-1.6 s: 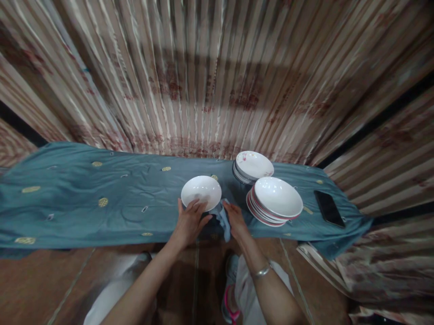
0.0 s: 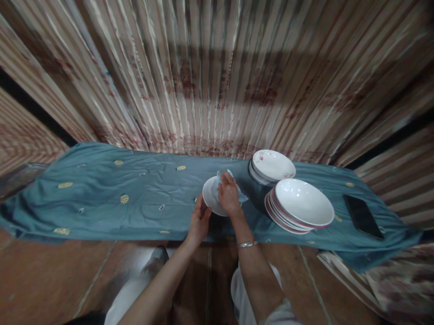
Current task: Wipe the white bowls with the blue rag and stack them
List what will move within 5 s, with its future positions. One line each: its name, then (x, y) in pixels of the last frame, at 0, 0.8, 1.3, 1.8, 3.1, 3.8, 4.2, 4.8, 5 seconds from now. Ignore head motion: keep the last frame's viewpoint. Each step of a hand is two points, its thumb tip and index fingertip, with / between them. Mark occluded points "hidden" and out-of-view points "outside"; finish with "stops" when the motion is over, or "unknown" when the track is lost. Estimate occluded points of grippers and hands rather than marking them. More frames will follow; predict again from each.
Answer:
light blue rag: (229, 185) (211, 198) (236, 205) (238, 193) (221, 196) (222, 193) (222, 201) (227, 183) (222, 186)
right hand: (220, 184)/(215, 175) (206, 204)/(205, 211) (231, 199)/(233, 213) (239, 187)/(232, 184) (214, 203)/(207, 203) (222, 199)/(220, 198) (215, 202)/(212, 208) (232, 174)/(231, 165) (225, 178)/(224, 175)

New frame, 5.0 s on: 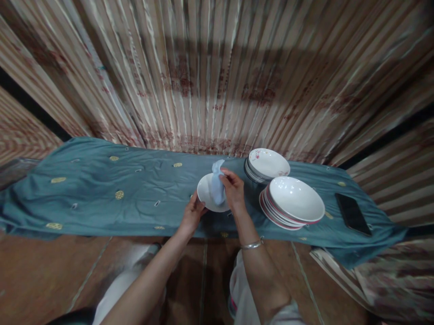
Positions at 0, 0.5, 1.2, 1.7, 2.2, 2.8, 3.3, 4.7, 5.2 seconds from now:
light blue rag: (217, 182) (216, 180) (213, 192) (209, 181) (226, 173) (212, 194) (227, 180) (233, 184) (215, 194)
right hand: (221, 175)/(219, 172) (222, 175)/(219, 173) (220, 193)/(217, 196) (206, 196)/(197, 188) (220, 190)/(216, 181) (211, 196)/(207, 203) (220, 191)/(218, 186) (229, 191)/(229, 188) (214, 197)/(209, 198)

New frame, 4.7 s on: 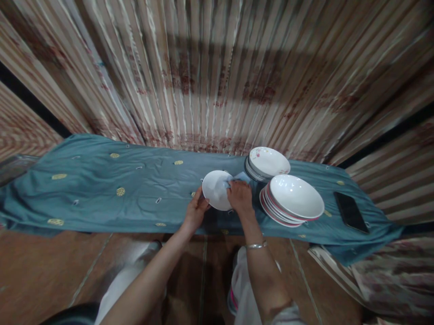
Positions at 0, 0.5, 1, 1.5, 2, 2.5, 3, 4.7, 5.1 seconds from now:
white bowl: (219, 190) (221, 190) (218, 190) (221, 190) (219, 189) (218, 189) (216, 189) (310, 181) (302, 190)
light blue rag: (234, 181) (216, 192) (227, 183) (209, 190) (210, 195) (239, 186) (234, 190) (348, 210) (338, 216)
left hand: (211, 198)/(206, 184) (212, 198)/(206, 185) (211, 198)/(205, 184) (211, 198)/(206, 185) (207, 196)/(206, 187) (209, 199)/(203, 186) (206, 200)/(199, 189) (292, 189)/(285, 169) (286, 195)/(285, 182)
right hand: (230, 188)/(230, 185) (214, 195)/(210, 196) (221, 191)/(219, 189) (209, 191)/(204, 184) (216, 208)/(212, 210) (243, 198)/(238, 200) (237, 190)/(233, 194) (345, 192)/(334, 197) (329, 199)/(332, 207)

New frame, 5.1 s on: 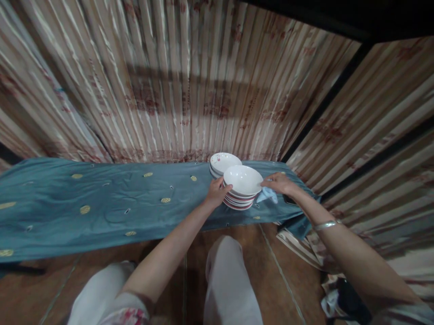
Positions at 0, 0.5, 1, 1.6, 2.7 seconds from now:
light blue rag: (267, 195) (266, 196) (268, 197) (261, 192) (183, 198)
left hand: (232, 186)/(232, 177) (231, 188)/(230, 179) (230, 187)/(229, 177) (219, 195)/(214, 186) (180, 211)/(179, 200)
right hand: (260, 184)/(264, 190) (257, 186)/(263, 191) (256, 185)/(264, 192) (252, 183)/(249, 182) (190, 202)/(191, 191)

